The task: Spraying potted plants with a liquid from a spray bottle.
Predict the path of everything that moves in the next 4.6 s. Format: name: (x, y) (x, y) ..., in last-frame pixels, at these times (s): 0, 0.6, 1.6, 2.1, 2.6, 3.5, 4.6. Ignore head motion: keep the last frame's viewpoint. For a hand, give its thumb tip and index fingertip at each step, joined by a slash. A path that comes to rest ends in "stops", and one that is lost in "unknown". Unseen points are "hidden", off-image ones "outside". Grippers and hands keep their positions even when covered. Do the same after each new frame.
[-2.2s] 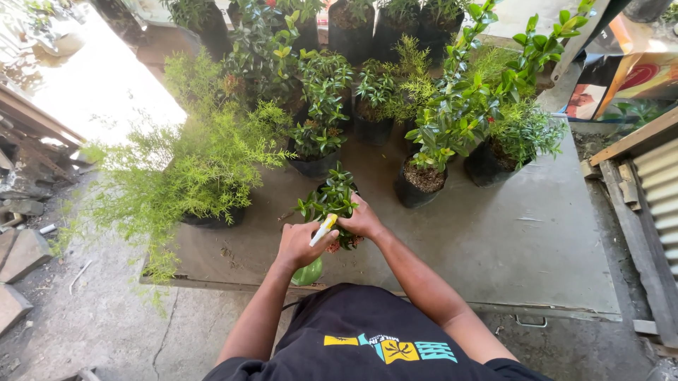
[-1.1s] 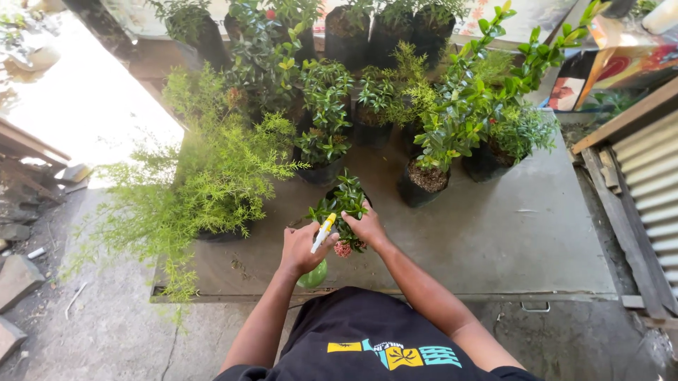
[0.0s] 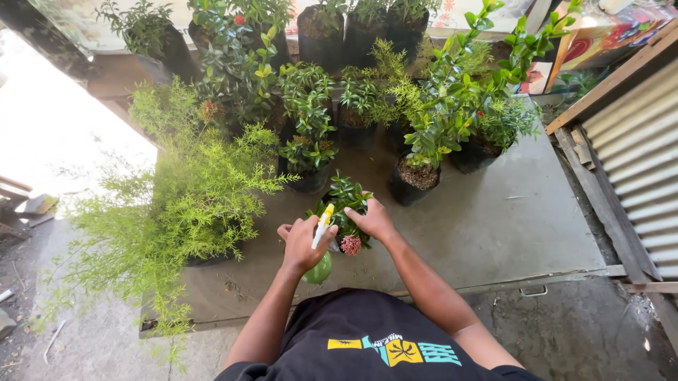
left hand: (336, 229)/(322, 234) (334, 230)/(321, 233) (332, 234)/(321, 238) (335, 235)/(326, 240) (333, 234)/(323, 235) (332, 237)/(321, 243) (339, 245)/(323, 250)

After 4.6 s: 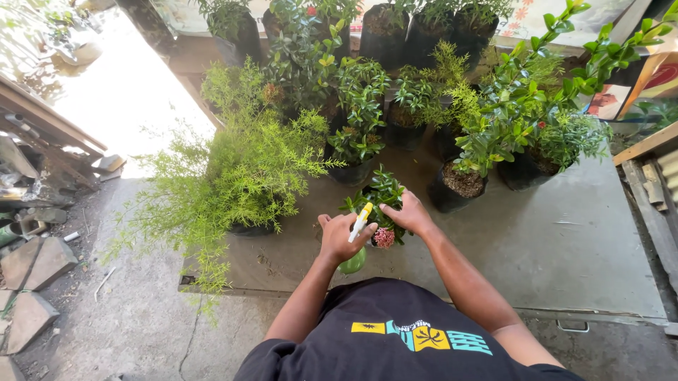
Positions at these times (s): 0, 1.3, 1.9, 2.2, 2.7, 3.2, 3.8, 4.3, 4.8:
left hand: (376, 228)/(359, 231) (370, 228)/(356, 230) (370, 226)/(358, 230) (368, 223)/(356, 227) (366, 221)/(356, 226) (366, 220)/(357, 223) (373, 222)/(363, 225) (374, 223)/(362, 224) (378, 211)/(366, 212)
right hand: (381, 208)/(389, 192) (390, 204)/(397, 183) (390, 206)/(396, 186) (390, 206)/(395, 186) (390, 205)/(395, 186) (390, 207)/(395, 187) (389, 207)/(395, 188) (390, 207)/(395, 188) (393, 223)/(399, 187)

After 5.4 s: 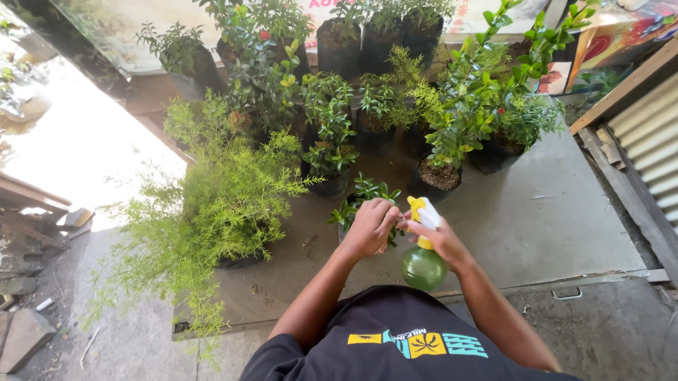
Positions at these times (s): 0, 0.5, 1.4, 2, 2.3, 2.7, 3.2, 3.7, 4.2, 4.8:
green spray bottle with yellow and white nozzle: (424, 250) (431, 259) (423, 263) stops
small pink-flowered plant in a black grow bag: (363, 214) (363, 214) (363, 214) (363, 214) (361, 220) (359, 220) (358, 223) stops
left hand: (402, 223)/(396, 211) (395, 224)/(392, 207) (386, 234)/(384, 217) (372, 235)/(381, 232) (366, 241)/(379, 240) (394, 233)/(378, 217) (371, 244)/(368, 220) (356, 238)/(370, 232) (370, 245)/(361, 225) (368, 268)/(354, 248)
right hand: (410, 227)/(407, 214) (412, 245)/(410, 235) (405, 244)/(402, 243) (407, 243)/(405, 235) (406, 242)/(404, 234) (407, 241)/(405, 234) (402, 244)/(402, 240) (403, 241)/(402, 235) stops

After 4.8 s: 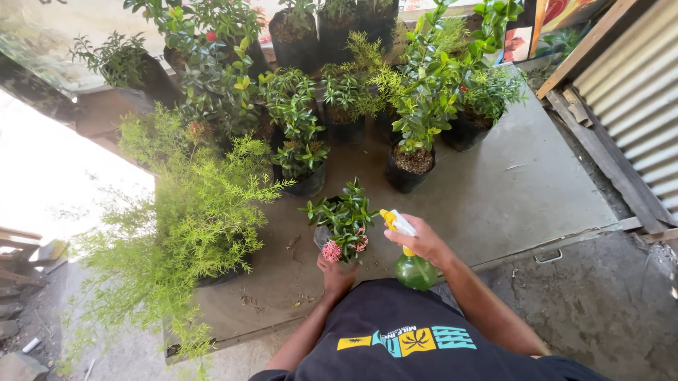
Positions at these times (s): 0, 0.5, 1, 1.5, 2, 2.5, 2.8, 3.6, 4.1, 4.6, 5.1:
left hand: (359, 263)/(343, 245) (345, 255)/(328, 238) (313, 248)/(309, 233) (344, 213)/(340, 198) (371, 237)/(361, 205) (368, 231)/(362, 204) (373, 230)/(372, 197) (371, 230)/(372, 208) (367, 222)/(362, 195) (365, 224)/(359, 214) (356, 227)/(364, 219)
right hand: (387, 234)/(385, 227) (387, 234)/(386, 228) (387, 233)/(386, 228) (391, 230)/(385, 227) (385, 233)/(388, 225) (386, 238)/(385, 218) (385, 237)/(383, 232) (382, 237)/(384, 240) (379, 242)/(382, 242) (382, 237)/(380, 233) (378, 246)/(379, 237)

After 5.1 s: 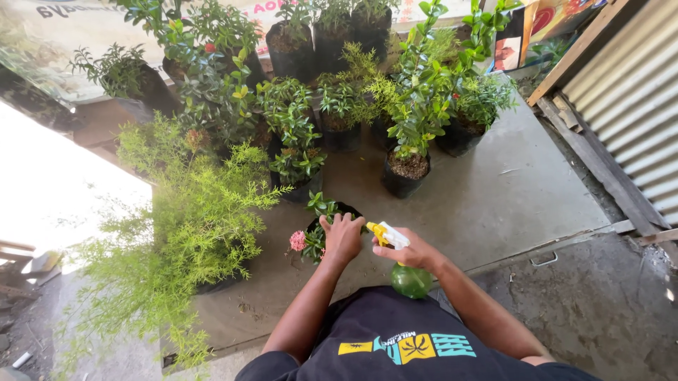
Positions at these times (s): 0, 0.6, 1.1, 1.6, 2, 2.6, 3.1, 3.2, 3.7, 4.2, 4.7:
left hand: (354, 234)/(361, 226) (359, 225)/(354, 217) (358, 234)/(351, 222) (357, 236)/(347, 222) stops

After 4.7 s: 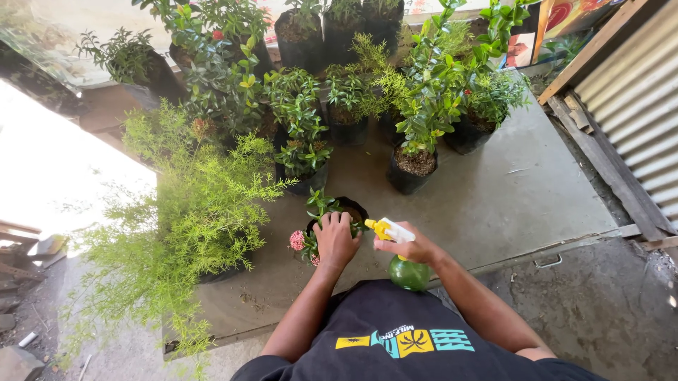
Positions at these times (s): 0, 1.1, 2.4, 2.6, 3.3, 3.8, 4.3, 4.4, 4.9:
left hand: (360, 234)/(348, 219) (354, 232)/(339, 219) (355, 233)/(340, 217) (356, 235)/(341, 219) (355, 234)/(341, 219) (355, 233)/(340, 218) (358, 229)/(343, 209) (355, 219)/(342, 204) unknown

